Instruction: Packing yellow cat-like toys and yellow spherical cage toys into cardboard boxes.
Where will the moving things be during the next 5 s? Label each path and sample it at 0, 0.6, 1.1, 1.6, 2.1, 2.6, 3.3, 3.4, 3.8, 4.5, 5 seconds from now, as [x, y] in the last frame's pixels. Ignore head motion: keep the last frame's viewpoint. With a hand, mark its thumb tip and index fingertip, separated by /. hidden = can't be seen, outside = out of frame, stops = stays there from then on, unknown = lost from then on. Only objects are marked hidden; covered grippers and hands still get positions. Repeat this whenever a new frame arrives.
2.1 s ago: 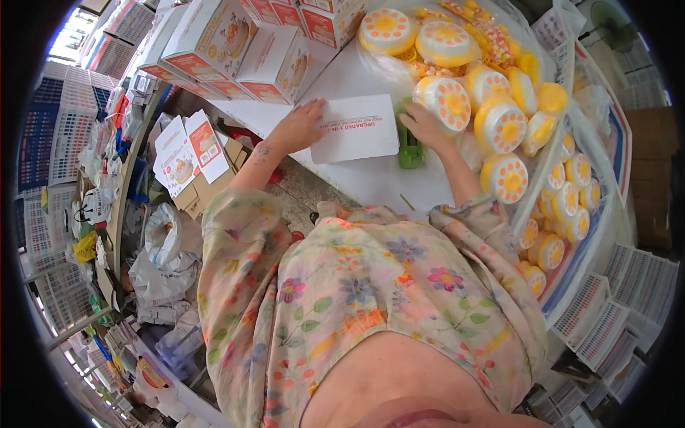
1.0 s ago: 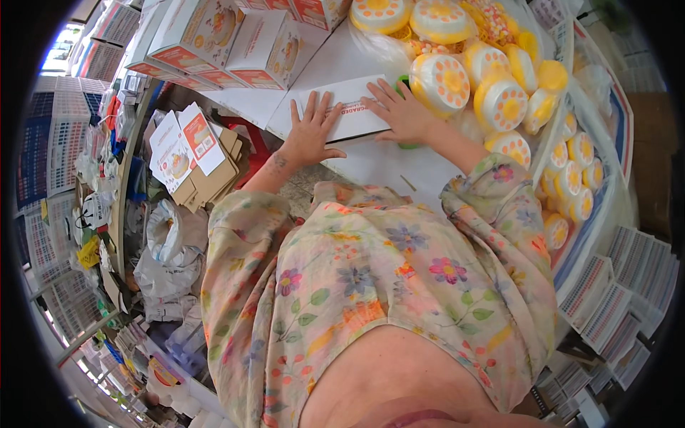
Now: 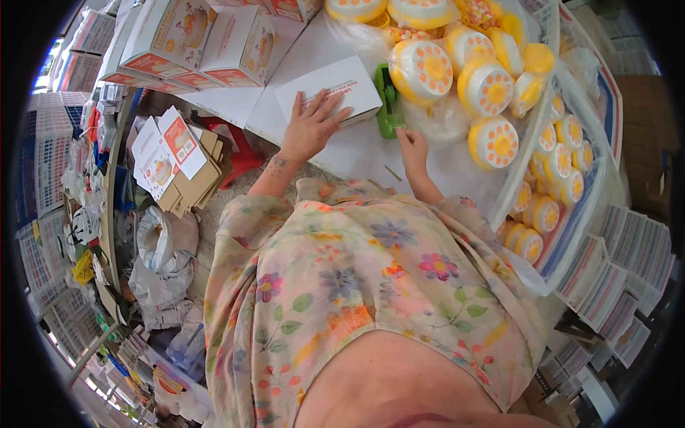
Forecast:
white and orange cardboard box: [330, 95] [330, 97] [330, 94] [331, 100] [328, 115] [219, 24] outside stops
left hand: [334, 128]/[349, 110] [335, 130]/[345, 104] [334, 128]/[349, 108] [337, 131]/[344, 88] [325, 137]/[318, 78] [218, 40]/outside [244, 55]/[237, 19] [272, 88]/[271, 54] [268, 158]/[262, 144] [223, 182]/[230, 178] [221, 192]/[225, 189]
right hand: [397, 131]/[398, 136] [372, 133]/[372, 136] [351, 120]/[350, 125] [352, 142]/[358, 145] [356, 156]/[357, 156] [354, 163]/[355, 162] [362, 168]/[365, 165] [362, 170]/[365, 166] [374, 169]/[376, 166] [389, 194]/[391, 193] [391, 189]/[392, 188]

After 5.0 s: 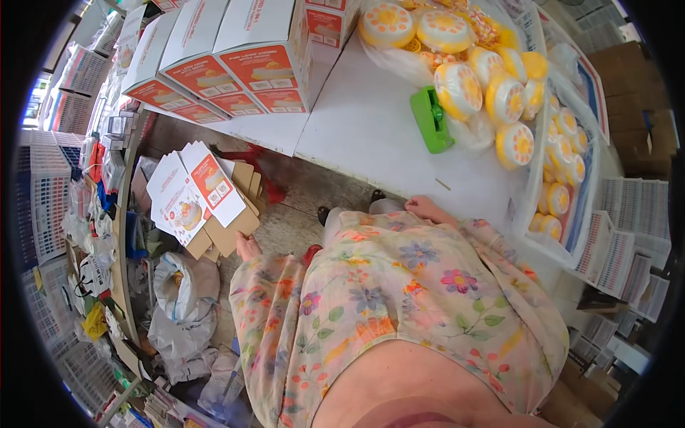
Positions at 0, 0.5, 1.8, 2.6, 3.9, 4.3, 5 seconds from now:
white and orange cardboard box: [195, 196] [192, 201] [381, 101] [399, 114] [405, 126] [397, 120] [420, 112]
left hand: [238, 230]/[242, 227] [190, 256]/[190, 254] [245, 115]/[235, 98] [320, 129]/[313, 107] [353, 166]/[345, 110] [354, 178]/[362, 145] [381, 153]/[392, 129]
right hand: [406, 210]/[407, 209] [405, 199]/[405, 195] [458, 124]/[453, 106] [402, 120]/[395, 105] [405, 152]/[377, 122] [404, 114]/[402, 89] [423, 135]/[425, 133]

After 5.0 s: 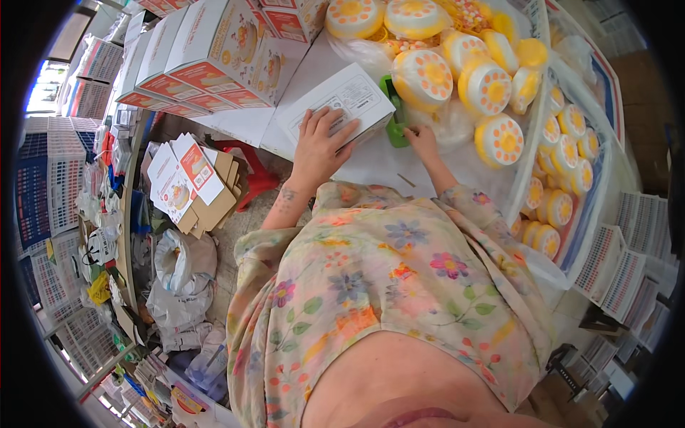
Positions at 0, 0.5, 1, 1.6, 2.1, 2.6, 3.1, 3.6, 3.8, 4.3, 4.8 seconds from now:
white and orange cardboard box: [337, 111] [338, 110] [336, 111] [337, 112] [327, 127] [329, 126] [354, 167] [323, 120] [294, 121] [334, 128] [332, 131]
yellow and white round cat toy: [423, 78] [423, 78] [423, 78] [423, 78] [423, 78] [423, 78] [417, 79] [435, 69] [376, 101] [340, 135] [340, 135]
left hand: [349, 146]/[357, 123] [350, 143]/[356, 121] [347, 144]/[357, 121] [343, 148]/[357, 123] [252, 129]/[274, 122] [292, 152]/[252, 132] [359, 193]/[362, 167] [325, 167]/[333, 161] [328, 161]/[336, 154] [344, 169]/[344, 154] [343, 169]/[343, 159]
right hand: [405, 128]/[408, 127] [405, 145]/[403, 150] [385, 145]/[385, 147] [363, 136]/[367, 135] [394, 110]/[381, 118] [402, 116]/[403, 96] [443, 80]/[435, 80] [462, 82]/[448, 70] [430, 115]/[418, 75] [393, 100]/[392, 90] [417, 108]/[420, 115]

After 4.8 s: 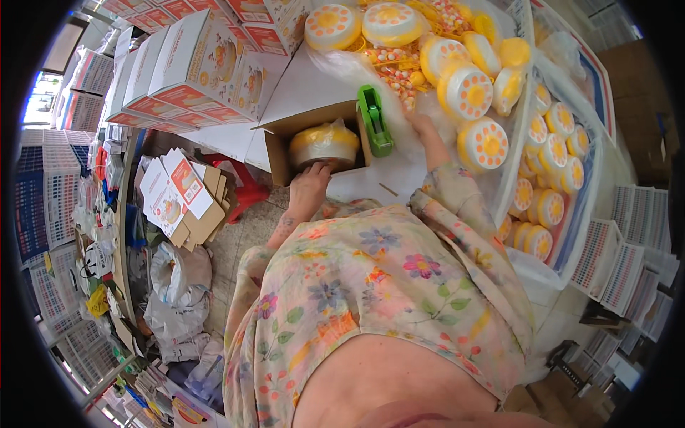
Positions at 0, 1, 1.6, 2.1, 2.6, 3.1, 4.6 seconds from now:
white and orange cardboard box: [317, 142] [305, 125] [315, 133] [318, 132] [320, 125] [321, 127] [312, 138]
yellow and white round cat toy: [324, 148] hidden [322, 130] [319, 143] [324, 131] [321, 133] [317, 140]
clear bag of colorful toy accessories: [402, 83] [313, 140] [290, 159] [297, 157] [279, 144] [305, 155] [303, 171]
left hand: [328, 180]/[328, 170] [328, 167]/[318, 139] [273, 176]/[262, 155] [294, 162]/[298, 159] [304, 153]/[304, 147] [294, 152]/[302, 143] [253, 165]/[260, 151]
right hand: [403, 116]/[407, 123] [350, 159]/[347, 133] [338, 158]/[329, 138] [331, 152]/[319, 124] [333, 144]/[321, 123] [334, 146]/[320, 123] [418, 87]/[418, 82]

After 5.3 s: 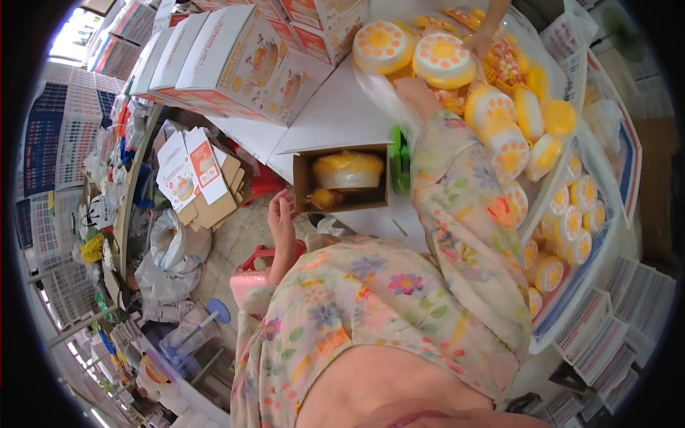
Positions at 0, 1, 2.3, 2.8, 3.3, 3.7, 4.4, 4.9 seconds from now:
white and orange cardboard box: [340, 178] [340, 178] [338, 162] [346, 172] [340, 172] [339, 173] [332, 164] [332, 153]
left hand: [280, 200]/[285, 192] [281, 171]/[271, 154] [314, 159]/[292, 134] [308, 180]/[314, 154] [322, 204]/[331, 152] [322, 203]/[331, 159] [335, 198]/[343, 172] [342, 184]/[348, 165]
right hand: [398, 87]/[398, 83] [381, 203]/[365, 170] [368, 173]/[390, 145] [387, 158]/[393, 140] unknown

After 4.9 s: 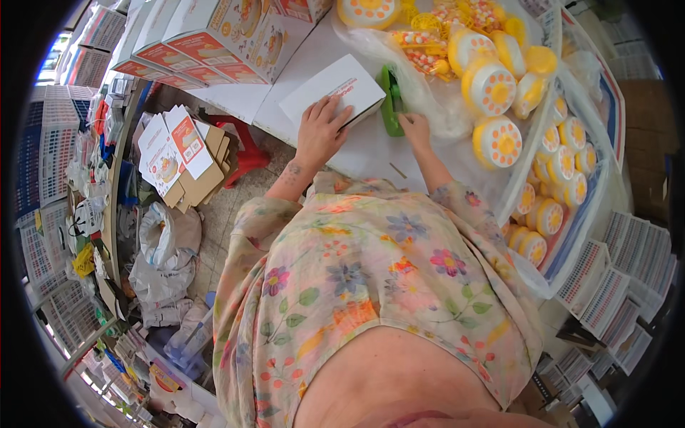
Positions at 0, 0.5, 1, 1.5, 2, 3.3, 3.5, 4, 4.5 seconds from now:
white and orange cardboard box: [333, 97] [330, 94] [332, 97] [331, 97] [333, 99] [115, 37] [126, 15] [151, 18] [182, 21]
left hand: [345, 130]/[351, 108] [345, 125]/[348, 109] [345, 126]/[350, 107] [344, 130]/[350, 107] [326, 136]/[321, 82] [74, 77]/[72, 72] [81, 46]/[85, 41] [100, 46]/[104, 39] [196, 162]/[183, 175]
right hand: [398, 118]/[402, 120] [399, 135]/[397, 142] [368, 129]/[369, 132] [356, 120]/[362, 126] [358, 144]/[361, 147] [120, 18]/outside [117, 5]/outside [132, 10]/outside [242, 138]/[246, 134]

